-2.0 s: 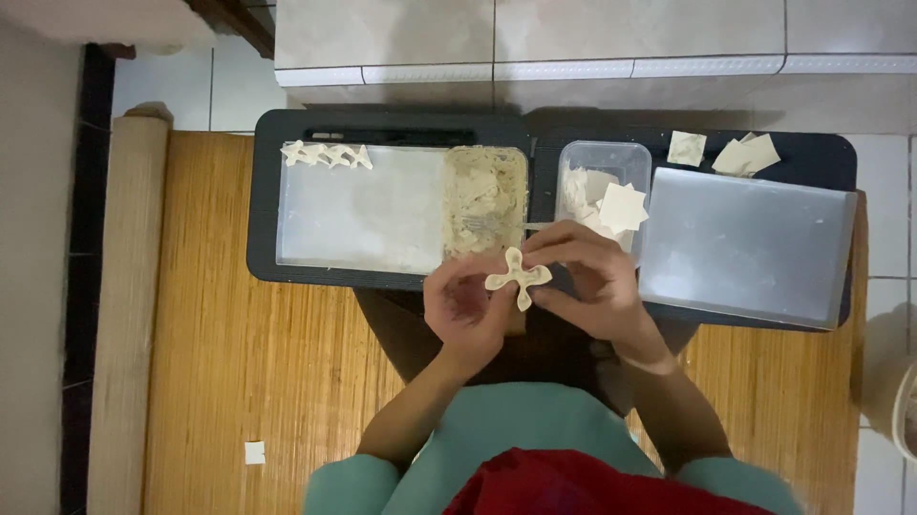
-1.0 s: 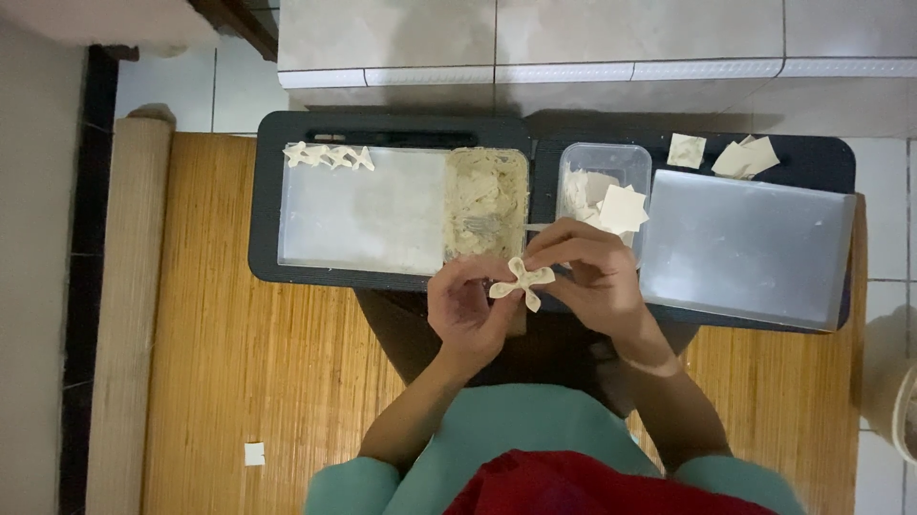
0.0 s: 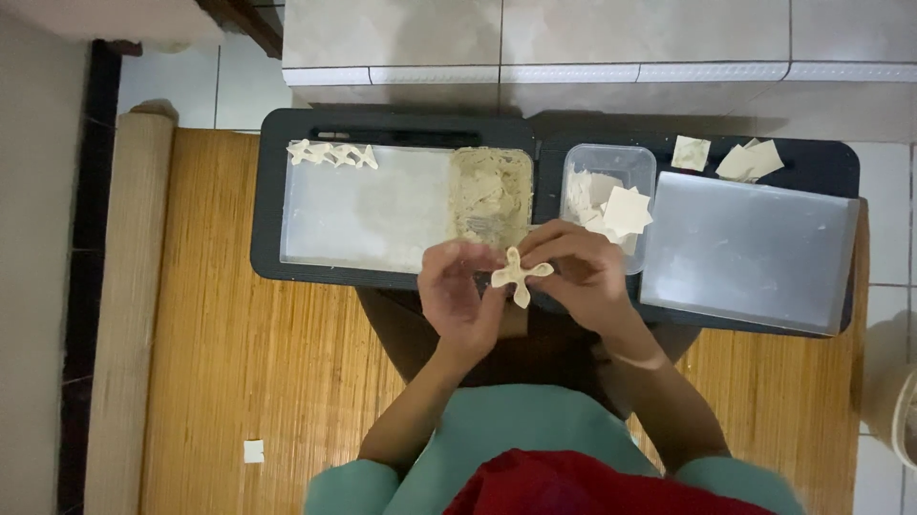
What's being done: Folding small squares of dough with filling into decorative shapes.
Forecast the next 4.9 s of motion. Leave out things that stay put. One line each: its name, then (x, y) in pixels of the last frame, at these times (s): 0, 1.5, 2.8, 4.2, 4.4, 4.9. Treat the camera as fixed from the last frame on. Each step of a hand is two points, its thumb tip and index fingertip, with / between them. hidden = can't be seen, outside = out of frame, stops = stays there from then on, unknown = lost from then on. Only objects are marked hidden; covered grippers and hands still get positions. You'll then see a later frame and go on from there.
four-petal folded dumpling: (517, 275) (515, 279) (507, 280) (502, 287) (504, 287) (487, 285)
left hand: (503, 274)/(454, 244) (515, 285)/(469, 246) (505, 286)/(467, 262) (495, 287)/(449, 258) (495, 287)/(459, 260) (483, 283)/(434, 252)
right hand: (521, 274)/(522, 262) (514, 271)/(514, 267) (507, 283)/(509, 267) (505, 283)/(504, 277) (506, 282)/(504, 278) (491, 276)/(489, 275)

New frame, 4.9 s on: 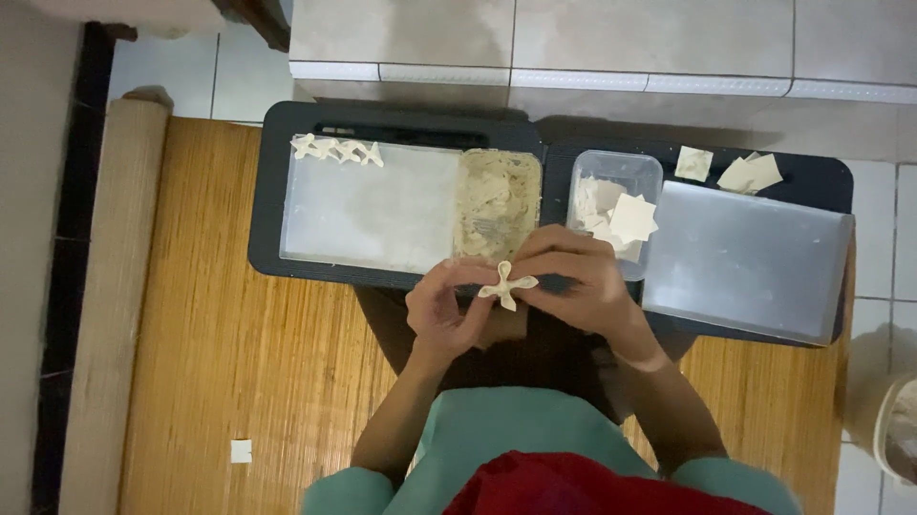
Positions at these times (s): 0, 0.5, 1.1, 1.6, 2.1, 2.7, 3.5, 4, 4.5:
four-petal folded dumpling: (504, 286) (440, 272) (360, 175) (378, 152) (376, 155) (385, 154) (396, 163) stops
left hand: (496, 284)/(452, 252) (448, 274)/(401, 242) (362, 254)/(320, 232) (356, 265)/(336, 247) (354, 267)/(337, 251) (353, 271)/(339, 255) (360, 272)/(347, 255) (395, 276)/(383, 258) (505, 279)/(505, 266)
right hand: (507, 277)/(506, 276) (462, 273)/(453, 263) (383, 175)/(383, 176) (399, 155)/(401, 150) (403, 160)/(398, 149) (407, 159)/(405, 152) (411, 156)/(402, 136) (631, 155)/(627, 159) (623, 224)/(629, 202)

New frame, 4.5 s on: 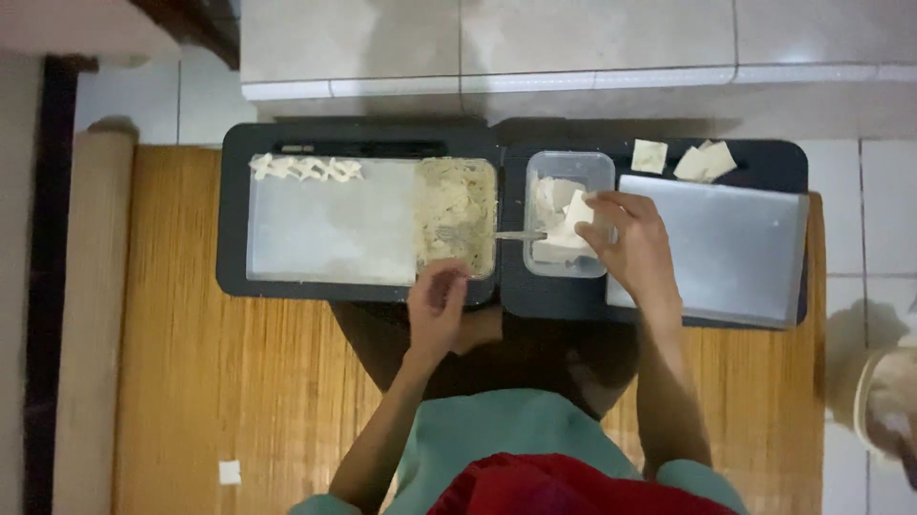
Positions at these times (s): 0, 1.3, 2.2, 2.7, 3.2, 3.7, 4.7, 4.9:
square dough wrapper: hidden (601, 227) (473, 267) (470, 260) (448, 249) (425, 247) stops
metal fork: (493, 235) (493, 235) (493, 235) (493, 235) (530, 236) (525, 236) (527, 217) (523, 220)
left hand: (463, 275)/(464, 262) (478, 281)/(488, 280) (459, 268)/(465, 250) (466, 270)/(459, 244) (443, 261)/(436, 239) (422, 254)/(414, 243) (426, 261)/(417, 243) (427, 260)/(418, 241)
right hand: (582, 226)/(588, 204) (610, 226)/(612, 212) (490, 273)/(491, 260) (501, 240)/(500, 235) (516, 237)/(518, 215) (518, 244)/(523, 246) (514, 219)/(515, 222) (510, 224)/(511, 225)

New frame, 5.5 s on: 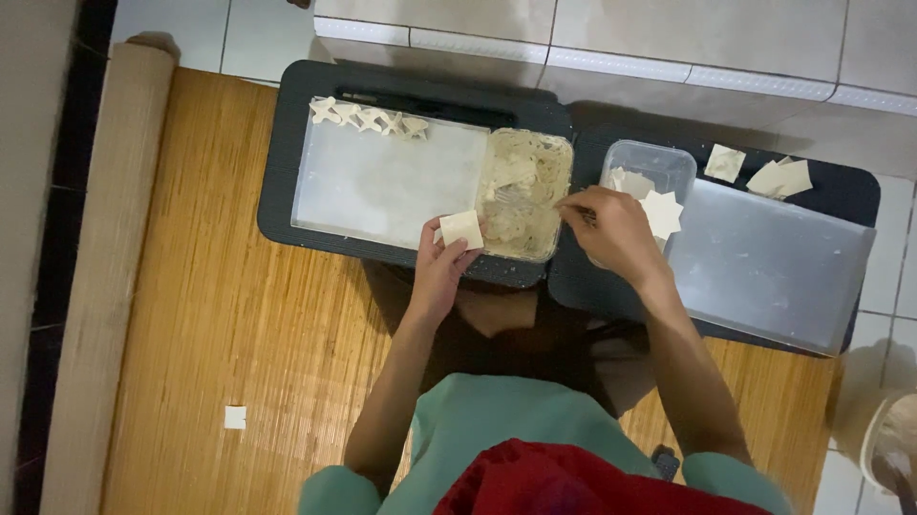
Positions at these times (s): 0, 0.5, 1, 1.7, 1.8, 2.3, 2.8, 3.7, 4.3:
square dough wrapper: (461, 230) (461, 229) (460, 230) (487, 219) (488, 220) (497, 222) (496, 221) (470, 212) (486, 219)
metal fork: (552, 207) (579, 201) (578, 206) (568, 238) (571, 238) (572, 233) (565, 234) (563, 242) (575, 225)
left hand: (462, 241)/(450, 219) (461, 238)/(452, 218) (462, 239)/(451, 217) (472, 225)/(480, 199) (473, 227)/(480, 201) (481, 228)/(487, 204) (480, 228)/(488, 207) (463, 225)/(451, 191) (464, 221)/(468, 205)
right hand: (562, 209)/(558, 208) (596, 203)/(589, 201) (595, 213)/(584, 206) (584, 240)/(578, 235) (588, 244)/(582, 237) (609, 242)/(590, 237) (599, 243)/(574, 238) (593, 248)/(584, 253) (618, 227)/(604, 232)

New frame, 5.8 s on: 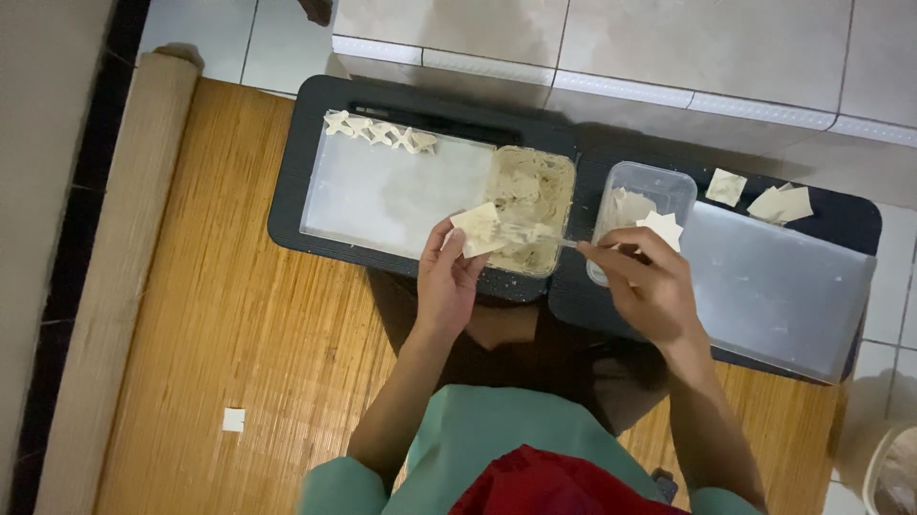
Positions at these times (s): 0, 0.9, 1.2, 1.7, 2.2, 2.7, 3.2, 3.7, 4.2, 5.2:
square dough wrapper: (479, 229) (497, 235) (499, 237) (484, 228) (482, 225) (501, 233) (499, 234) (496, 233) (458, 228) (453, 239)
metal fork: (560, 240) (568, 240) (562, 245) (560, 241) (562, 263) (572, 248) (560, 246) (557, 245) (587, 219) (545, 222)
left hand: (456, 233)/(460, 215) (473, 239)/(463, 208) (472, 240)/(462, 205) (460, 234)/(454, 201) (457, 234)/(444, 197) (469, 230)/(485, 217) (471, 228)/(491, 217) (469, 228)/(486, 214) (430, 225)/(445, 213) (437, 240)/(444, 223)
right hand: (603, 246)/(580, 246) (609, 246)/(596, 247) (601, 252)/(590, 253) (605, 252)/(593, 253) (590, 266)/(588, 273) (619, 252)/(606, 255) (604, 250)/(593, 254) (597, 249)/(584, 251) (614, 230)/(607, 231) (554, 228)/(550, 225)

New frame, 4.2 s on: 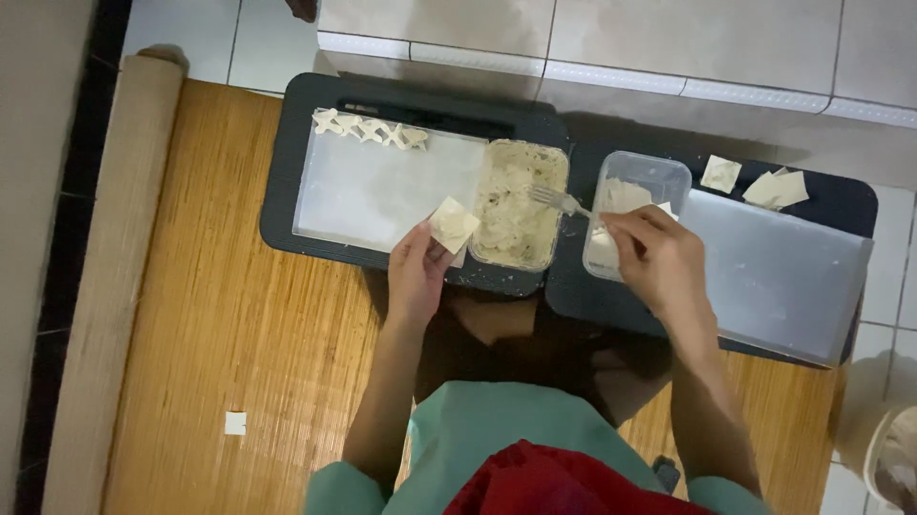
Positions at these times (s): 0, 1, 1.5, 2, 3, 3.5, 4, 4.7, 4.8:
square dough wrapper: (453, 225) (449, 236) (461, 231) (475, 229) (463, 218) (452, 215) (487, 232) (518, 267) (518, 269)
metal fork: (583, 212) (541, 216) (554, 225) (551, 246) (552, 235) (565, 225) (543, 248) hidden hidden
left hand: (425, 223)/(439, 210) (433, 238)/(439, 220) (445, 237)/(452, 217) (456, 235)/(463, 214) (441, 236)/(444, 215) (435, 233)/(430, 205) (476, 253)/(458, 219) (523, 289)/(479, 240) (525, 290)/(479, 237)
right hand: (610, 222)/(604, 223) (551, 222)/(546, 218) (571, 232)/(560, 224) (580, 247)/(558, 246) (595, 243)/(580, 244) (592, 233)/(576, 232) (545, 251)/(534, 246) stops

